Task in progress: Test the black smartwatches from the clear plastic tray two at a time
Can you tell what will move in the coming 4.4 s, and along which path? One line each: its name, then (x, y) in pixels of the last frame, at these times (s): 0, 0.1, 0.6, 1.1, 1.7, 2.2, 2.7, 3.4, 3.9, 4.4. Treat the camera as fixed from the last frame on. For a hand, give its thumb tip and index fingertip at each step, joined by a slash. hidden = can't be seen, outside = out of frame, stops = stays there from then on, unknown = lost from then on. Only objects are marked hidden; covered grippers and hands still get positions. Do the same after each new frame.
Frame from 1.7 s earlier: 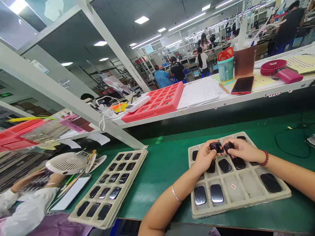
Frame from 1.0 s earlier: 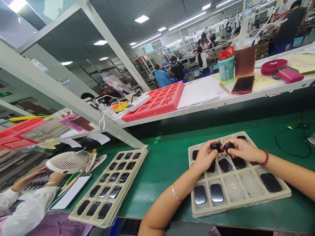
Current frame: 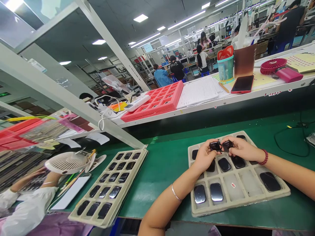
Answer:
black smartwatch: (215, 146) (214, 146) (214, 145) (215, 147) (250, 224) (234, 202) (220, 145) (210, 141) (183, 188) (203, 152)
black smartwatch: (227, 146) (227, 146) (227, 145) (227, 145) (227, 144) (229, 139) (275, 189) (226, 140) (232, 141) (238, 142)
left hand: (217, 154)/(218, 141) (217, 153)/(218, 142) (218, 152)/(218, 142) (217, 159)/(218, 141) outside/(277, 233) (228, 206)/(237, 179) (223, 153)/(222, 138) (213, 146)/(213, 135) (172, 209)/(185, 169) (206, 170)/(209, 147)
right hand: (230, 152)/(222, 145) (230, 152)/(222, 146) (227, 151)/(222, 146) (226, 149)/(219, 141) (226, 148)/(219, 140) (234, 135)/(225, 132) unknown

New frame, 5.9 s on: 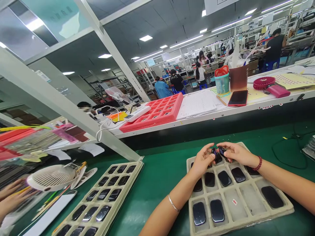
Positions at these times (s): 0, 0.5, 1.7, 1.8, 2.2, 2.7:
black smartwatch: (213, 151) (213, 151) (211, 154) (211, 154) (213, 157) (236, 200)
black smartwatch: (222, 151) (222, 151) (224, 153) (223, 152) (224, 155) (229, 156)
left hand: (217, 154)/(214, 145) (218, 156)/(215, 147) (215, 157)/(214, 148) (215, 157)/(214, 148) (217, 157)/(218, 153) (240, 200)/(243, 197)
right hand: (222, 154)/(217, 147) (222, 156)/(217, 149) (224, 156)/(217, 150) (224, 158)/(217, 152) (222, 156)/(219, 155) (226, 156)/(224, 154)

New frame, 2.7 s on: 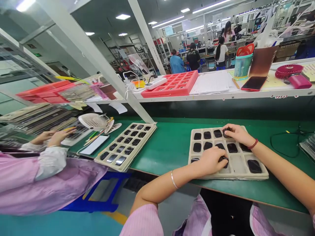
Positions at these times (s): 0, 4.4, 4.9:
black smartwatch: hidden (245, 137) (215, 132)
left hand: (226, 162)/(229, 161) (153, 164)/(164, 136) unknown
right hand: (225, 132)/(223, 131) (243, 137)/(240, 133) (213, 132)/(212, 130)

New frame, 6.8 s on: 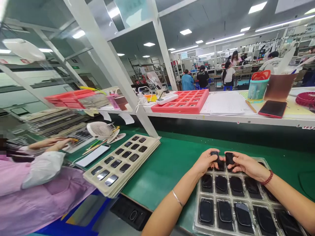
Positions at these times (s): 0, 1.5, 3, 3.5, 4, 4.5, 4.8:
left hand: (219, 156)/(219, 152) (221, 158)/(222, 153) (222, 159)/(224, 158) (218, 161)/(222, 155) (221, 160)/(223, 155) (219, 157)/(223, 155) (221, 164)/(222, 154)
right hand: (231, 159)/(226, 154) (230, 162)/(225, 158) (229, 159)/(224, 161) (230, 164)/(224, 160) (230, 164)/(223, 159) (230, 159)/(224, 159) (231, 167)/(224, 157)

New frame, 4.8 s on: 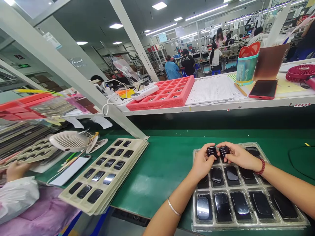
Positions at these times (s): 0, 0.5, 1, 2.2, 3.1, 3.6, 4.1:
right hand: (225, 157)/(217, 148) (223, 154)/(216, 150) (223, 154)/(216, 150) (224, 157)/(216, 150) (227, 159)/(216, 149) (224, 153)/(216, 141) (223, 156)/(217, 146)

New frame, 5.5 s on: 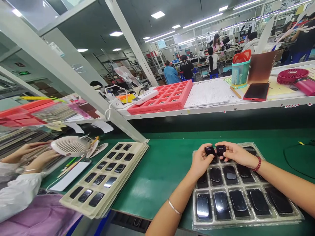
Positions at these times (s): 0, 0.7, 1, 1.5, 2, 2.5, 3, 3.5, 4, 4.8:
black smartwatch: (221, 150) (222, 154) (222, 155) (204, 155) hidden hidden hidden hidden hidden hidden
black smartwatch: hidden (213, 158) (213, 158) (213, 157) (214, 157) (212, 149) (215, 152) stops
black smartwatch: hidden hidden hidden hidden (225, 155) (226, 146) (224, 150) stops
left hand: (213, 155)/(213, 146) (151, 144)/(150, 143) (137, 146)/(134, 147) (164, 151)/(163, 142) (216, 161)/(214, 155) (213, 150)/(213, 141) (217, 152)/(214, 143) (215, 153)/(216, 146) (216, 154)/(217, 147) (216, 152)/(213, 141)

